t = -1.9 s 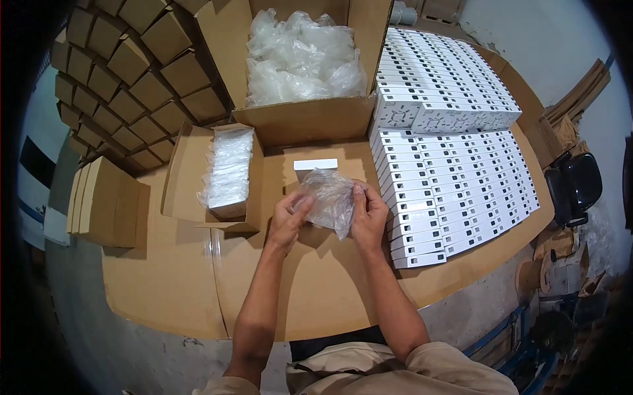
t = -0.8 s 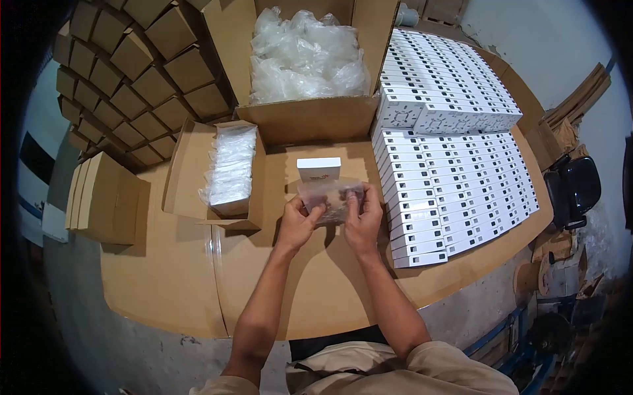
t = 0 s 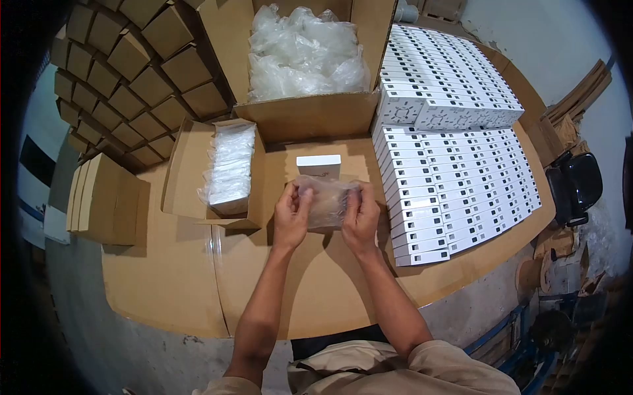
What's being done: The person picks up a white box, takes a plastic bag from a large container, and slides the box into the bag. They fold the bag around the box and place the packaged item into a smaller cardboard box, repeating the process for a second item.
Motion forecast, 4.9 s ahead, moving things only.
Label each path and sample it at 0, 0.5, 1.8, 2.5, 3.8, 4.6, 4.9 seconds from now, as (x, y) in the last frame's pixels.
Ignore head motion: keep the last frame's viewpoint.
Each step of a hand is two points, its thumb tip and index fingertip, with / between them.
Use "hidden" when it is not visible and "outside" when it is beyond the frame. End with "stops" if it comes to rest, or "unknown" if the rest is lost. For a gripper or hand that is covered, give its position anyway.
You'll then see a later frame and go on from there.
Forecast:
clear plastic bag: (326, 201) (314, 212) (314, 208) (310, 199) (322, 206) (318, 212) (318, 211)
left hand: (311, 194)/(311, 182) (292, 191)/(300, 190) (284, 181)/(289, 187) (274, 183)/(273, 187) (297, 185)/(298, 188) (328, 206)/(317, 192) (322, 204)/(313, 193)
right hand: (352, 190)/(349, 187) (323, 215)/(322, 197) (340, 195)/(346, 187) (337, 201)/(339, 188) (356, 185)/(351, 192) (338, 197)/(340, 188) (337, 201)/(339, 196)

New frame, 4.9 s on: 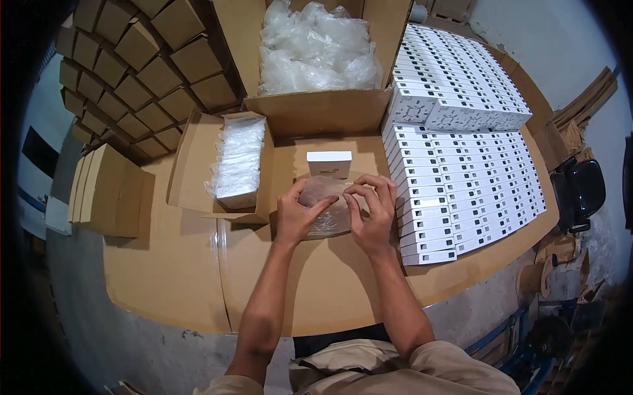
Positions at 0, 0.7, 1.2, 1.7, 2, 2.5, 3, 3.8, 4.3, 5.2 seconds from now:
clear plastic bag: (327, 207) (325, 205) (326, 197) (325, 195) (325, 196) (327, 198) (327, 199) (327, 195) (321, 191) (322, 186)
small white box with logo: (329, 164) (329, 164) (329, 164) (329, 161) (336, 153) (345, 145) (340, 163) (333, 176) (324, 171) (321, 190)
left hand: (332, 201)/(322, 189) (336, 209)/(328, 192) (335, 206)/(326, 197) (331, 205)/(322, 197) (329, 206)/(321, 198) (331, 210)/(321, 200) (330, 210)/(319, 194) (326, 194)/(320, 185) (303, 174)/(312, 177) (293, 170)/(310, 165)
right hand: (347, 197)/(349, 192) (328, 201)/(331, 194) (351, 162)/(346, 154) (344, 172)/(344, 152) (350, 164)/(358, 148) (365, 160)/(376, 156) (367, 164)/(374, 158) (357, 167)/(361, 164) (333, 183)/(342, 152) (341, 178)/(340, 173)

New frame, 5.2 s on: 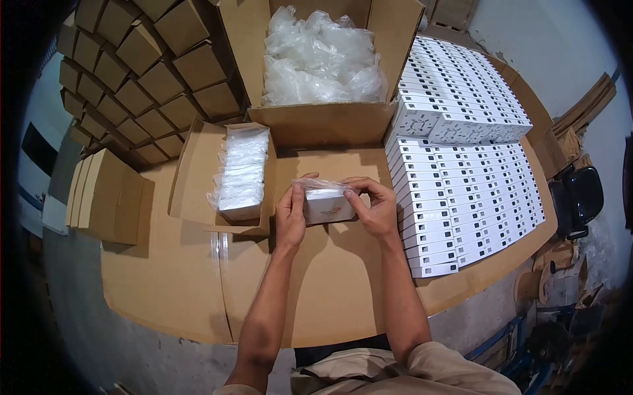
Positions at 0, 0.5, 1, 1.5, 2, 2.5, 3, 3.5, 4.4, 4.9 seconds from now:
clear plastic bag: (326, 200) (326, 196) (327, 195) (328, 197) (328, 196) (328, 196) (328, 197) (336, 196) (328, 197) (301, 181)
small white box with logo: (326, 204) (326, 200) (327, 199) (329, 199) (329, 198) (329, 198) (330, 198) (340, 196) (328, 198) (304, 183)
left hand: (297, 184)/(314, 178) (287, 184)/(310, 179) (318, 194)/(316, 184) (314, 188)/(309, 190) (312, 182)/(308, 185) (312, 180)/(309, 185) (313, 184)/(305, 186) (327, 205)/(333, 195) (322, 203)/(306, 176) (317, 284)/(304, 254)
right hand: (346, 192)/(345, 187) (346, 189)/(353, 162) (340, 200)/(340, 181) (345, 191)/(349, 193) (346, 187)/(350, 185) (341, 199)/(337, 188) (336, 203)/(341, 188) (338, 203)/(342, 189) (347, 199)/(345, 183) (332, 195)/(335, 177)

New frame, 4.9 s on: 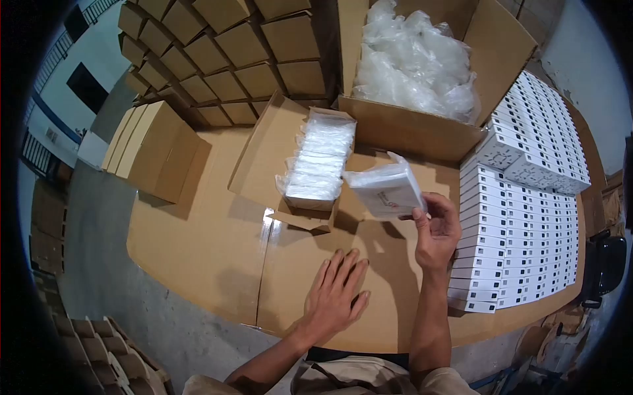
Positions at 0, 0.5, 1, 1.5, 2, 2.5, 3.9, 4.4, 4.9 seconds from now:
clear plastic bag: (385, 189) (301, 201) (297, 210) (299, 211) stops
small white box with logo: (388, 192) (304, 203) (298, 210) (299, 211) stops
small white box with logo: (524, 173) (524, 173) (524, 173) (524, 173) (524, 173) (524, 173) (515, 193) (455, 189) (412, 185)
left hand: (365, 293)/(362, 261) (357, 311)/(354, 281) (356, 310)/(353, 279) (356, 312)/(354, 282) (365, 305)/(362, 277) (403, 217)/(403, 189) (400, 212)/(402, 188) (398, 192)/(400, 177) (390, 183)/(393, 176)
right hand: (413, 211)/(421, 195) (339, 222)/(330, 205) (332, 236)/(309, 213) (332, 231)/(308, 215) (346, 246)/(327, 215) (524, 215)/(541, 180) (532, 213)/(539, 195) (472, 206)/(477, 186) (427, 207)/(429, 192)

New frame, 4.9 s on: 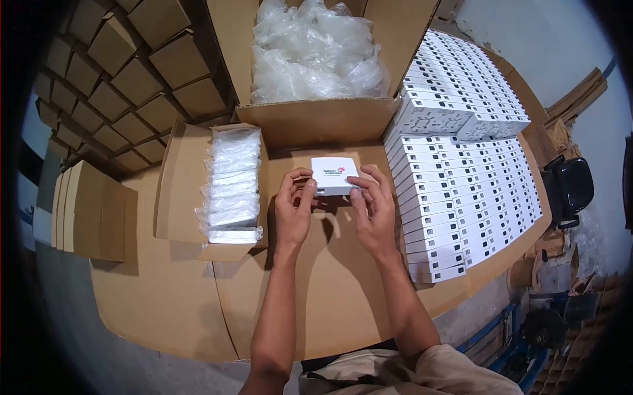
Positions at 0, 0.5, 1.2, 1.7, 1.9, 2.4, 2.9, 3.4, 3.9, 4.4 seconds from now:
clear plastic bag: hidden hidden hidden hidden hidden (351, 66) (335, 14) (347, 183) (343, 228) (333, 221)
left hand: (310, 181)/(311, 173) (317, 194)/(309, 180) (315, 198)/(308, 192) (308, 193)/(300, 179) (335, 143)/(331, 132) (355, 73)/(347, 60) (337, 20)/(344, 17) (326, 166)/(335, 157) (320, 208)/(325, 209) (306, 208)/(307, 207)
right hand: (355, 195)/(352, 179) (355, 194)/(370, 174) (356, 195)/(365, 174) (372, 201)/(372, 174) (371, 200)/(373, 175) (367, 199)/(371, 178) (366, 200)/(370, 180) (375, 215)/(394, 189) (355, 226)/(360, 205) (355, 210)/(356, 198)

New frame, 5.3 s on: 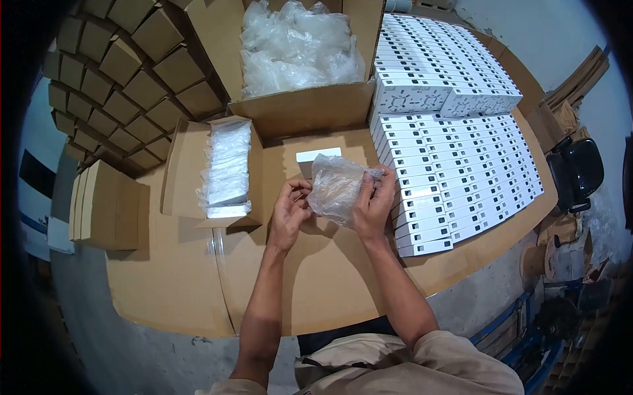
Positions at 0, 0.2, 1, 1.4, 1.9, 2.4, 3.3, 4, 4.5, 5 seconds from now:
clear plastic bag: (338, 189) (340, 188) (327, 199) (308, 182) (322, 204) (324, 195) (311, 202) (321, 207) (317, 205) (319, 211)
left hand: (311, 205)/(307, 185) (321, 213)/(310, 187) (310, 205)/(304, 187) (293, 195)/(296, 192) (301, 192)/(306, 186) (294, 188)/(299, 188) (276, 185)/(283, 187) (291, 183)/(298, 185) (288, 185)/(295, 192) (326, 203)/(312, 190)
right hand: (368, 173)/(370, 170) (369, 173)/(371, 170) (350, 179)/(354, 174) (337, 189)/(347, 164) (327, 189)/(325, 186) (358, 171)/(351, 171) (337, 187)/(337, 194) (349, 176)/(346, 189) (340, 180)/(341, 192) (332, 190)/(335, 179)

